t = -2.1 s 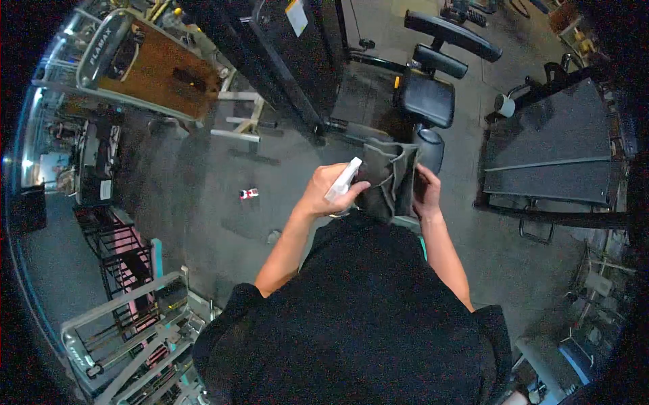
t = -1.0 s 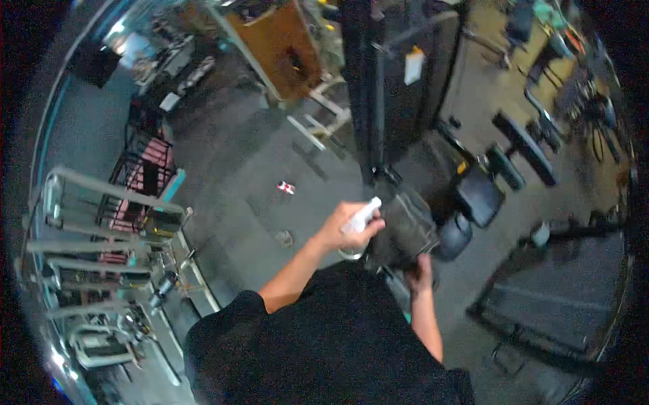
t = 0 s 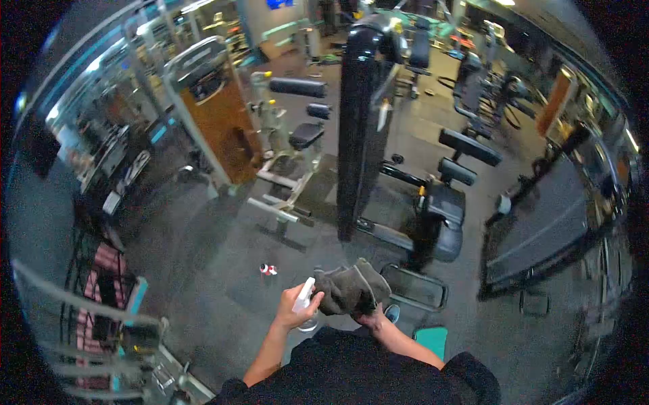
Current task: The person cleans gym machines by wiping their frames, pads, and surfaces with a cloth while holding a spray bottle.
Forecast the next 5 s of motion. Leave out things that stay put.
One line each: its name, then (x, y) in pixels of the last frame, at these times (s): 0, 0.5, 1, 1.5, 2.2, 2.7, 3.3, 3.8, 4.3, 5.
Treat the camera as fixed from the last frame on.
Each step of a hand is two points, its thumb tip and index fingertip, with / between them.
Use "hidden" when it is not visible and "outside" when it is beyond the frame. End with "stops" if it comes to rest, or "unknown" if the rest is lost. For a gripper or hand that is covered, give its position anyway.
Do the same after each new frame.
clear spray bottle with white nozzle: (306, 306) (332, 310) (370, 314) (394, 320) (415, 303) (430, 355) (345, 379) (209, 383) (170, 359) (125, 291)
gray cleaning cloth: (350, 288) (383, 299) (419, 314) (443, 357) (464, 398) outside (486, 337) (315, 303) (222, 250) (159, 208)
left hand: (324, 296)/(315, 292) (350, 301)/(341, 296) (388, 307)/(379, 303) (412, 314)/(408, 313) (430, 308)/(428, 306) (444, 361)/(444, 357) (367, 372)/(363, 368) (215, 373)/(214, 371) (168, 346)/(170, 346) (124, 279)/(125, 280)
right hand: (370, 283)/(351, 279) (398, 292)/(387, 280) unknown

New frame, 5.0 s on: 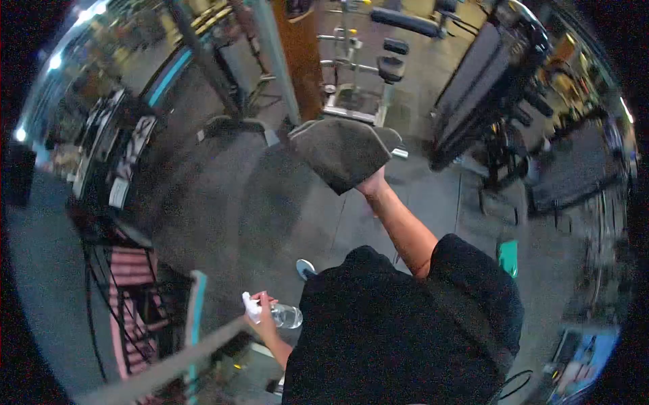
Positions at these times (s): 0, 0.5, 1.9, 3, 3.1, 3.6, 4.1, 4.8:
clear spray bottle with white nozzle: (274, 313) (199, 207) (139, 133) (140, 95) (141, 85) (160, 60) (184, 31) (213, 6)
gray cleaning cloth: (342, 153) (388, 164) (207, 73) (176, 53) (176, 51) (185, 46) (212, 18) (227, 11)
left hand: (262, 294)/(262, 294) (202, 189)/(204, 191) (143, 124)/(145, 126) (144, 88)/(144, 89) (145, 79)/(146, 80) (165, 55)/(165, 57) (189, 27)/(190, 28) (218, 5)/(218, 6)
right hand: (366, 146)/(348, 138) (412, 170)/(399, 153) (216, 62)/(214, 63) (180, 49)/(182, 46) (179, 48)/(181, 44) (187, 46)/(189, 41) (214, 18)/(216, 14) (224, 13)/(230, 9)

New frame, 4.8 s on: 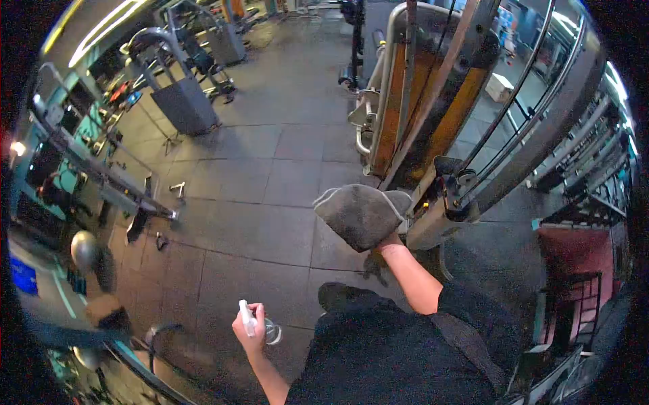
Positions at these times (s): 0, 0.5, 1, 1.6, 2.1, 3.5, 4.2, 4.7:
clear spray bottle with white nozzle: (260, 325) (238, 244) (229, 180) (235, 106) (275, 71) (363, 47) (361, 42) (355, 42)
gray cleaning cloth: (361, 214) (347, 161) (323, 125) (337, 115) hidden (384, 53) (378, 49) (382, 45)
left hand: (258, 306)/(259, 307) (241, 225)/(240, 228) (237, 167)/(233, 169) (245, 100)/(245, 101) (284, 66)/(282, 69) (374, 45)/(373, 48) (370, 41)/(368, 43) (362, 42)/(361, 44)
right hand: (388, 203)/(370, 194) (367, 155)/(352, 144) (342, 121)/(331, 111) (348, 118)/(346, 107) unknown

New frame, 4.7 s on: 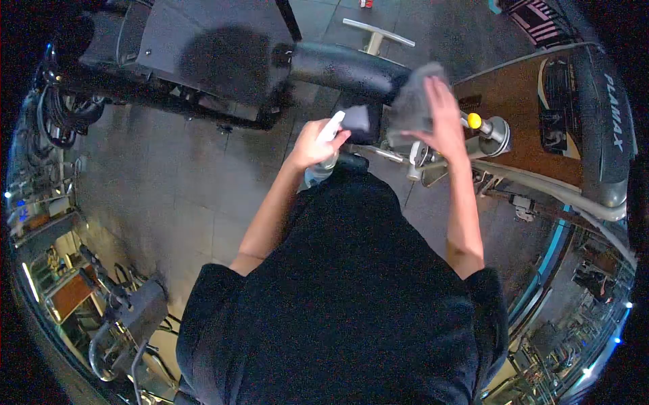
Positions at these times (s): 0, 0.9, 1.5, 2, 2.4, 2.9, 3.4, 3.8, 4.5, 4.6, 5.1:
clear spray bottle with white nozzle: (326, 149) (284, 172) (277, 190) (283, 179) (283, 197) (285, 186) (286, 202) (284, 207) (277, 199) (275, 204) (281, 185)
gray cleaning cloth: (420, 104) (416, 95) (301, 61) (420, 96) (300, 63) (413, 93) (314, 65) (329, 65) (301, 62) (300, 62) (429, 102)
left hand: (347, 137)/(338, 135) (293, 151)/(288, 153) (283, 167)/(281, 171) (291, 158)/(289, 161) (287, 175)/(285, 179) (291, 165)/(290, 167) (289, 180)/(288, 183) (286, 183)/(286, 186) (283, 178)/(280, 181) (279, 181)/(276, 184) (289, 165)/(286, 169)
right hand: (414, 131)/(427, 86) (402, 111)/(424, 71) (287, 77)/(288, 41) (403, 107)/(430, 71) (288, 71)/(300, 41) (396, 109)/(417, 70) (294, 74)/(312, 41) (315, 79)/(327, 38) (293, 77)/(295, 38) (291, 77)/(290, 39) (412, 117)/(435, 81)

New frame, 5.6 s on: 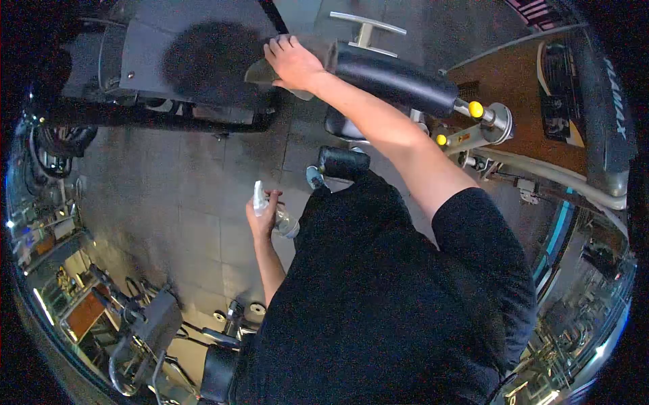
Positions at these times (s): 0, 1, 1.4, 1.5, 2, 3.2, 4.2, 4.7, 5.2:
clear spray bottle with white nozzle: (276, 214) (276, 200) (296, 168) (302, 158) (382, 146) (308, 137) (273, 194) (274, 185) (278, 198)
gray cleaning cloth: (288, 67) (410, 71) (405, 81) (410, 84) (533, 126) (526, 144) (320, 72) (375, 81) (337, 74)
left hand: (276, 190)/(275, 193) (282, 176)/(278, 179) (307, 149)/(301, 151) (319, 141)/(311, 141) (407, 138)/(395, 136) (320, 109)/(311, 115) (267, 169)/(267, 174) (274, 161)/(273, 166) (276, 174)/(274, 179)
right hand: (279, 82)/(272, 45) (400, 73)/(401, 75) (406, 92)/(407, 73) (409, 94)/(411, 76) (555, 145)/(544, 124) (550, 172)/(542, 145) (310, 88)/(325, 38) (353, 94)/(371, 49) (322, 92)/(333, 43)

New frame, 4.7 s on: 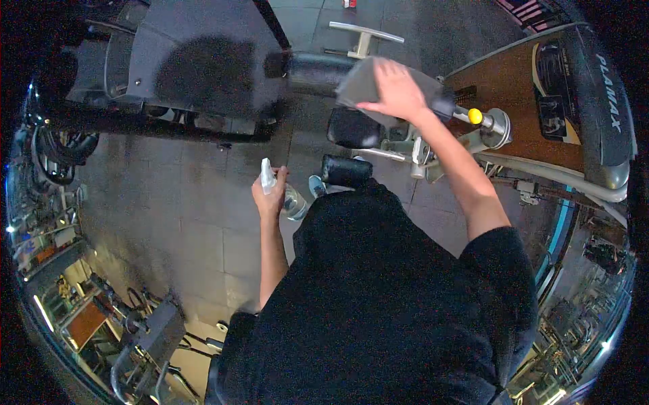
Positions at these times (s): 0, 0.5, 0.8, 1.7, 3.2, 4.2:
clear spray bottle with white nozzle: (283, 192) (287, 205) (292, 188) (297, 198) (292, 215) (293, 199)
gray cleaning cloth: (380, 90) (344, 83) (428, 103) (409, 98) (375, 88) (409, 95)
left hand: (283, 168)/(282, 174) (285, 181)/(283, 186) (293, 165)/(291, 170) (298, 174)/(296, 178) (290, 191)/(289, 196) (291, 175)/(291, 180)
right hand: (359, 103)/(376, 59) (329, 101)/(340, 53) (413, 118)/(433, 78) (393, 115)/(406, 71) (350, 103)/(358, 56) (375, 110)/(398, 65)

